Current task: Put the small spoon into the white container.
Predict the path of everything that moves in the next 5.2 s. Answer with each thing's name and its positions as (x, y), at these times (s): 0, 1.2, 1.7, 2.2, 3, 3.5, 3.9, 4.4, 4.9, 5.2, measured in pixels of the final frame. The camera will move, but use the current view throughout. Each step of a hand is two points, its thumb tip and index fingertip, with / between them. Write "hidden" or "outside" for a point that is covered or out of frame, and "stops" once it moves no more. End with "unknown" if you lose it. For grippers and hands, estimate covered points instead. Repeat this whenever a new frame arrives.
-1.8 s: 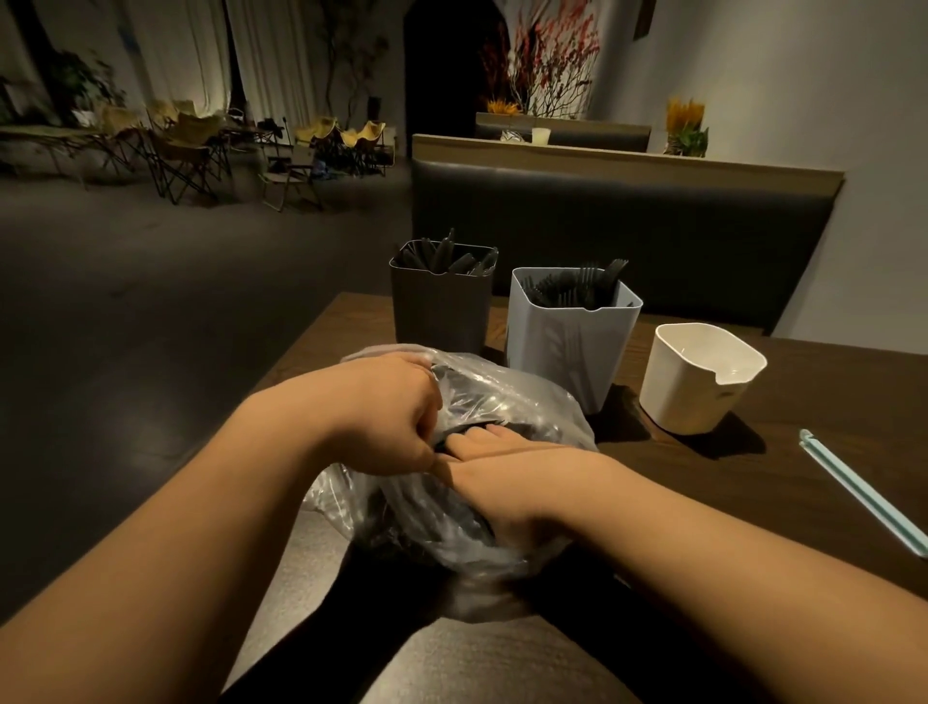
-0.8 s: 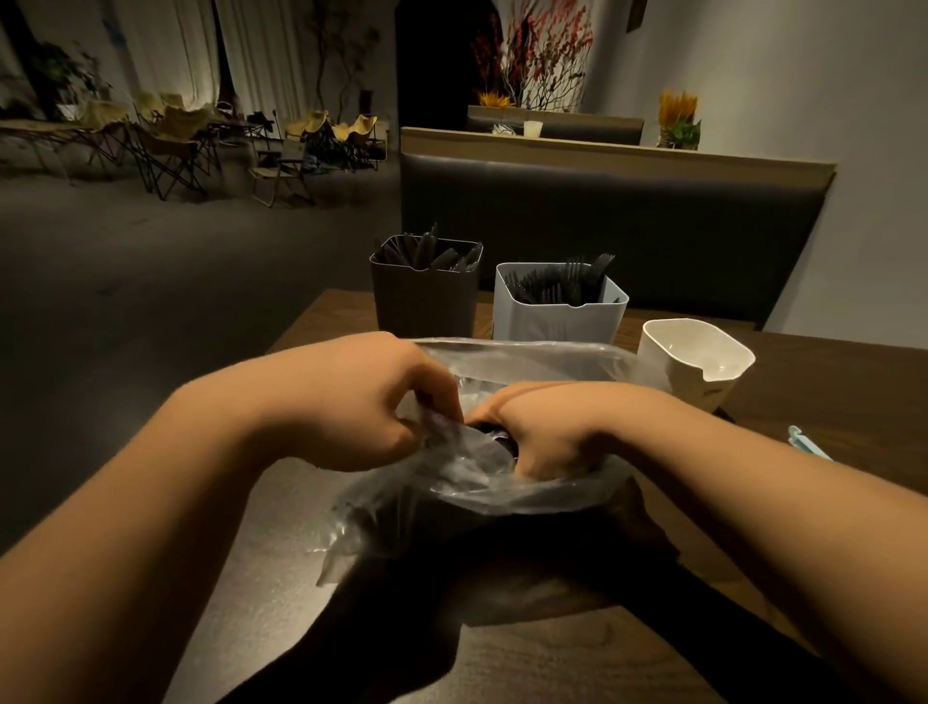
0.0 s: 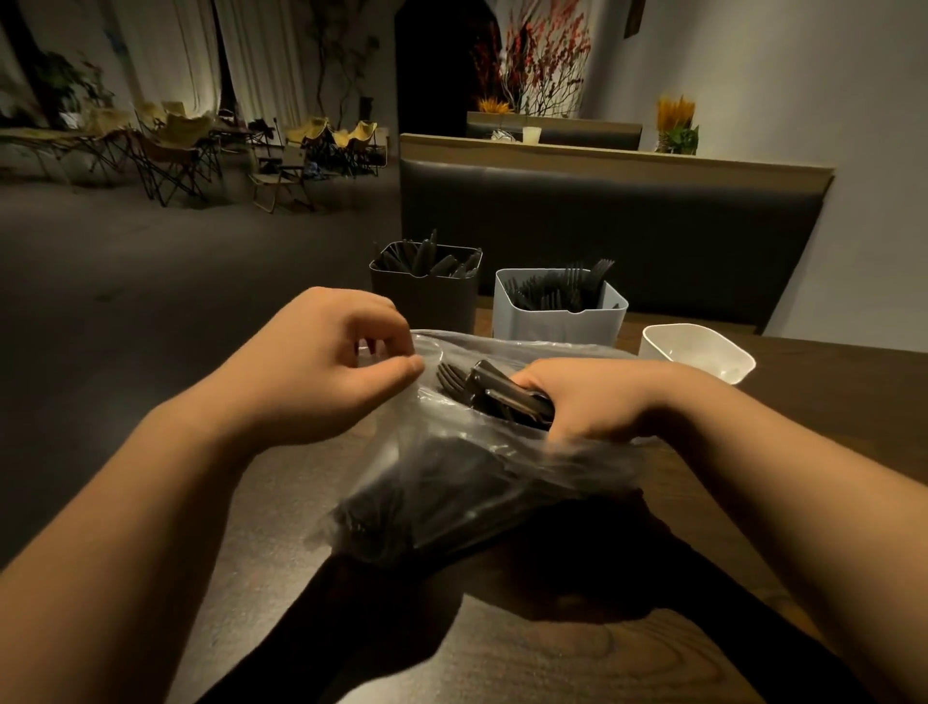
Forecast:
clear plastic bag: (464, 457) (405, 474) stops
bundle of black plastic cutlery: (500, 396) (566, 353) (577, 387) (554, 392) (512, 409) (505, 392) (494, 394) (461, 384) (456, 387) (472, 391)
small clear plastic spoon: hidden hidden hidden hidden (541, 383) (550, 398) (548, 391) (518, 397) (535, 397) (565, 395)
left hand: (429, 363)/(419, 380) (487, 368)/(499, 330) (595, 466)/(580, 375) (578, 442)/(581, 401) (559, 425)/(560, 416) (545, 416)/(552, 418) (536, 395)/(540, 411) (511, 379)/(515, 400) (514, 383)/(518, 391) (521, 391)/(531, 414)
right hand: (532, 458)/(514, 431) (529, 376)/(527, 350) (539, 399)/(543, 371) (522, 364)/(541, 367) (549, 389)/(539, 406) (556, 403)/(551, 426) (560, 400)/(538, 395) (528, 425)/(516, 386) (555, 402)/(553, 392) (591, 385)/(584, 381)

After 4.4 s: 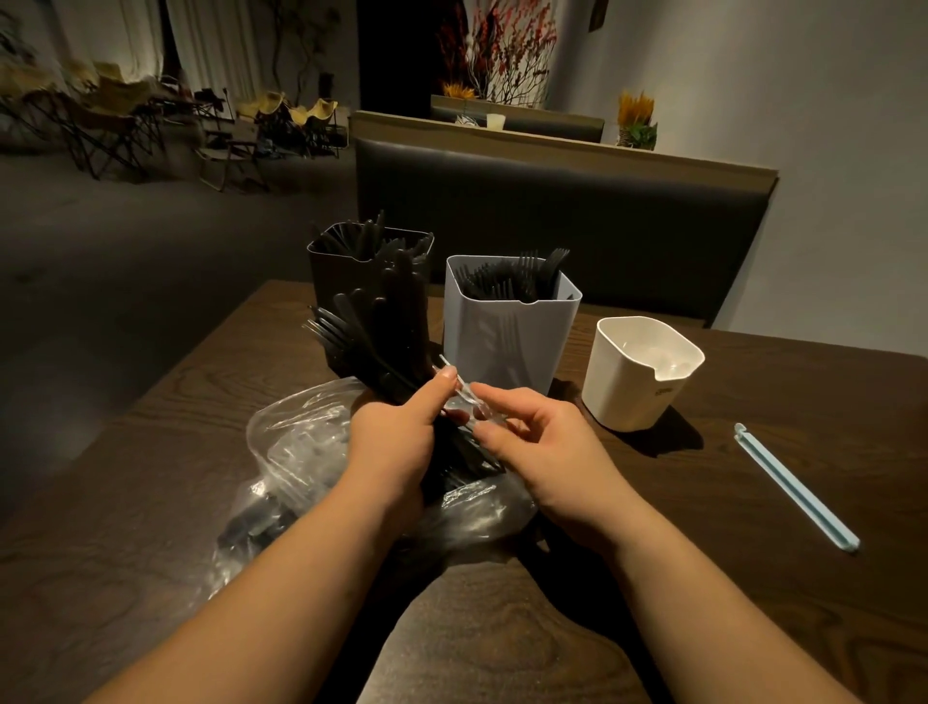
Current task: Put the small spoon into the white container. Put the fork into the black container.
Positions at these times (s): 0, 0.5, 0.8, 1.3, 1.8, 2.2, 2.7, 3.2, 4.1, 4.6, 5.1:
bundle of black plastic cutlery: (406, 377) (400, 381) (418, 385) (448, 391) (421, 362) (443, 377) (435, 380) (436, 379) (428, 387) (429, 379) (408, 372)
small clear plastic spoon: (467, 392) (484, 391) (516, 390) (579, 320) (652, 343) hidden hidden hidden hidden hidden hidden
black plastic fork: hidden hidden hidden hidden hidden (485, 318) (475, 323) (615, 210) hidden hidden hidden
black plastic fork: hidden hidden hidden hidden hidden hidden hidden hidden (412, 339) (453, 321) (467, 323)
left hand: (459, 372)/(464, 394) (463, 376)/(467, 385) (470, 385)/(480, 409) (504, 391)/(483, 391) (469, 379)/(460, 373) (482, 396)/(477, 394) (479, 403)/(475, 396) (490, 392)/(480, 394) (474, 397)/(455, 354) (476, 370)/(465, 364) (437, 355)/(440, 347)
right hand: (477, 421)/(464, 380) (505, 397)/(503, 386) (543, 379)/(536, 375) (629, 306)/(638, 292) (667, 324)/(659, 309) (609, 284)/(599, 274) (486, 264)/(475, 264) (693, 155)/(701, 130) (372, 319)/(379, 297) (423, 290)/(416, 282) (457, 273)/(436, 272)

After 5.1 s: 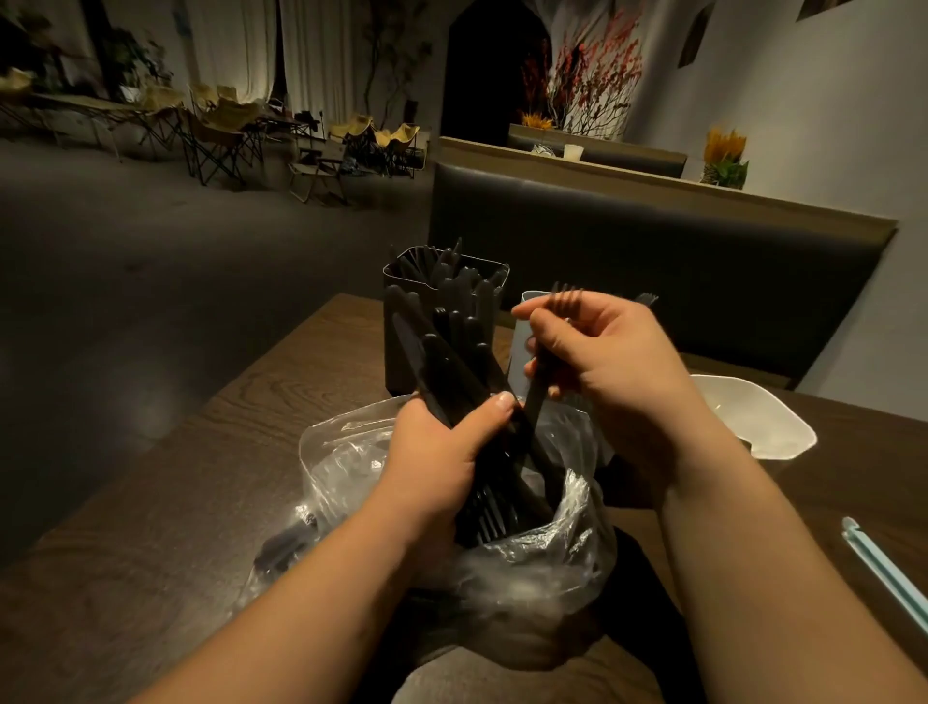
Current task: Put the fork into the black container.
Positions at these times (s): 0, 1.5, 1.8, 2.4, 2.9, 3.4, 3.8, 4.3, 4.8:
bundle of black plastic cutlery: (471, 414) (501, 413) (494, 408) (496, 404) (477, 407) (454, 404) (464, 399) (463, 407) (479, 415)
black plastic knife: hidden hidden hidden (548, 340) (564, 335) (499, 246) hidden hidden hidden
left hand: (505, 400)/(507, 390) (535, 438)/(525, 416) (528, 417)/(532, 383) (522, 418)/(518, 368) (507, 407)/(499, 370) (480, 384)/(469, 364) (490, 392)/(490, 363) (507, 413)/(493, 362) (527, 442)/(502, 364)
right hand: (538, 315)/(516, 312) (503, 341)/(490, 304) (517, 323)/(537, 261) (549, 290)/(534, 297) (605, 246)/(580, 264) (545, 153)/(540, 143) (454, 261)/(448, 272) (409, 398)/(502, 233) (474, 380)/(510, 246)

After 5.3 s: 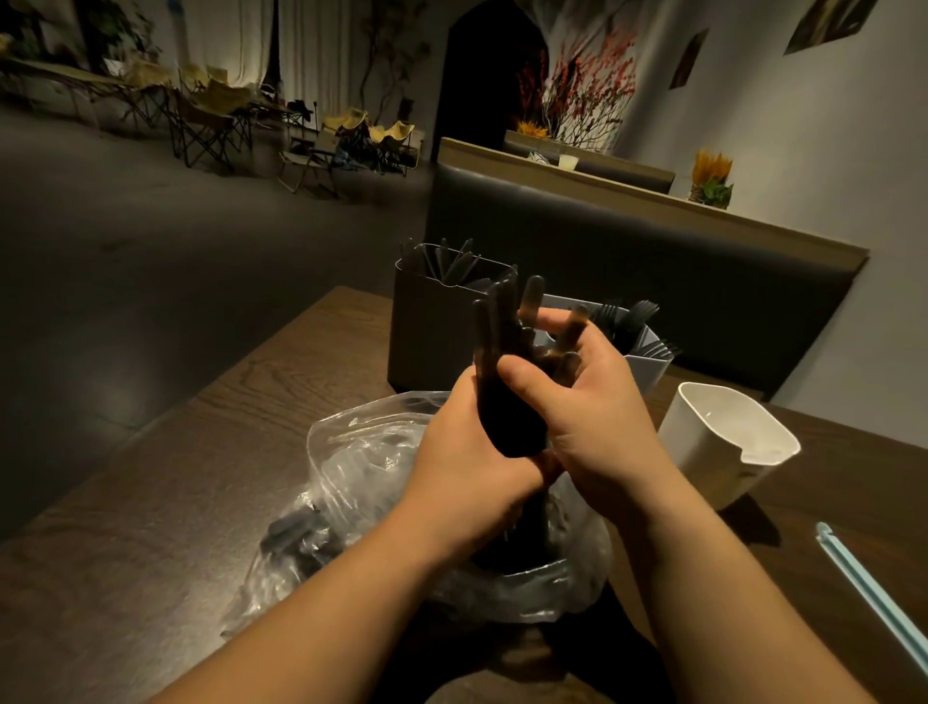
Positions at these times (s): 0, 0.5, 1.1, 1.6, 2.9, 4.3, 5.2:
bundle of black plastic cutlery: (515, 421) (519, 421) (542, 434) (592, 412) (438, 388) (501, 409) (503, 432)
black plastic fork: hidden hidden hidden hidden hidden (556, 362) (571, 377)
left hand: (566, 456)/(536, 371) (557, 469)/(544, 376) (578, 500)/(586, 435) (586, 484)/(540, 379) (484, 346)/(525, 354) (562, 410)/(555, 404) (568, 426)/(563, 438)
right hand: (500, 362)/(519, 312) (510, 369)/(512, 312) (489, 423)/(512, 358) (608, 316)/(620, 320) (581, 379)/(521, 389) (572, 338)/(566, 317) (598, 318)/(597, 299)

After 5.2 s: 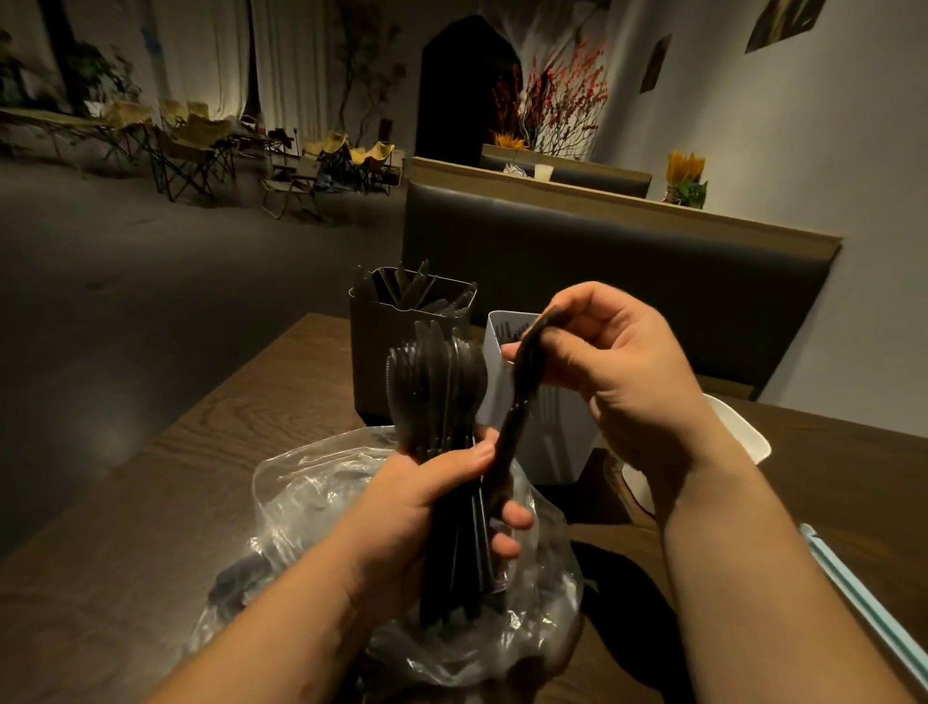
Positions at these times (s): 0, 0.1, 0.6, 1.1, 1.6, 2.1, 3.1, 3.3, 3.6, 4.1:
bundle of black plastic cutlery: (447, 464) (443, 457) (442, 456) (433, 449) (423, 447) (426, 443) (421, 447) (428, 446) (404, 439) (428, 448)
black plastic fork: (519, 399) (544, 386) (652, 315) hidden hidden hidden hidden hidden hidden hidden
small bunch of black plastic forks: hidden hidden hidden (472, 397) (485, 400) (476, 410) (474, 436) (486, 442) (580, 329) (704, 286)
left hand: (510, 454)/(512, 464) (505, 437)/(505, 446) (492, 445)/(501, 448) (478, 433)/(508, 425) (478, 445)/(494, 452) (472, 420)/(479, 430) (473, 417)/(484, 419) (478, 424)/(487, 418) (452, 402)/(454, 434) (465, 458)/(458, 442)
right hand: (543, 337)/(538, 318) (602, 302)/(603, 283) (715, 269)/(732, 238) (574, 293)/(572, 260) (516, 339)/(487, 301) (462, 347)/(465, 312) (478, 361)/(458, 320) (466, 368)/(451, 330) (634, 269)/(642, 228) (779, 246)/(823, 209)

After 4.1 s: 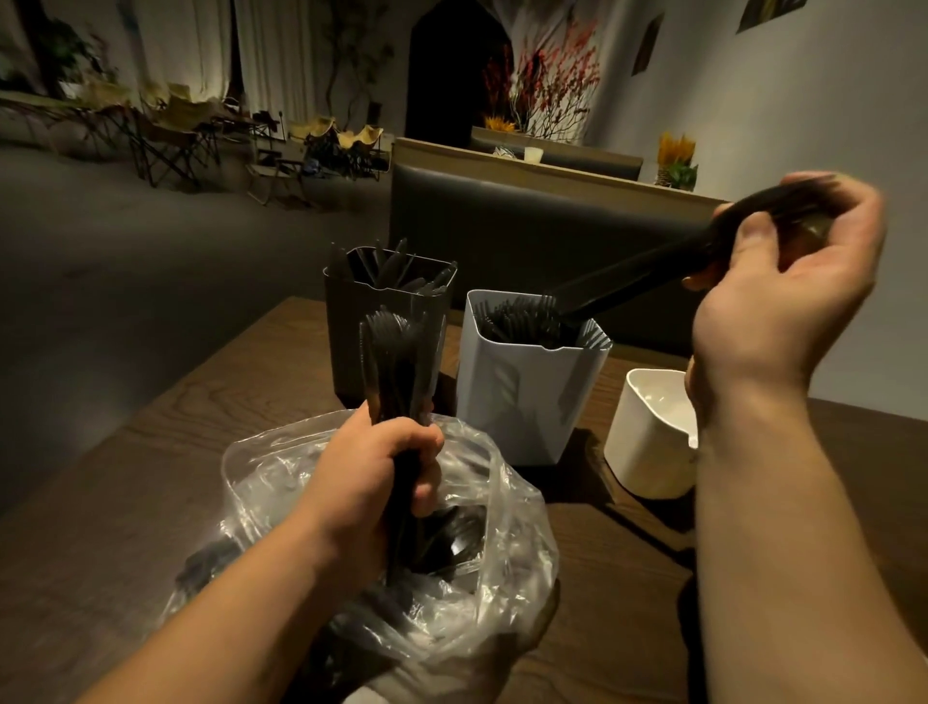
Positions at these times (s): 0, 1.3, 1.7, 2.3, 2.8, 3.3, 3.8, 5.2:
bundle of black plastic cutlery: (402, 428) (390, 395) (390, 402) (388, 406) (385, 431) (377, 428) (346, 420) (363, 383)
small bunch of black plastic knives: hidden (442, 342) (457, 347) (467, 365) (449, 381) (446, 387) (522, 215) hidden
left hand: (440, 437)/(432, 421) (426, 385)/(451, 403) (431, 391)/(461, 402) (439, 391)/(452, 399) (449, 406)/(456, 423) (444, 398)/(448, 416) (391, 353)/(381, 408) (386, 361)/(428, 368)
right hand: (757, 214)/(801, 176) (556, 298)/(549, 263) (462, 304)/(445, 284) (479, 304)/(462, 301) (466, 328)/(446, 314) (452, 344)/(447, 327) (552, 168)/(583, 115) (444, 221)/(397, 230)

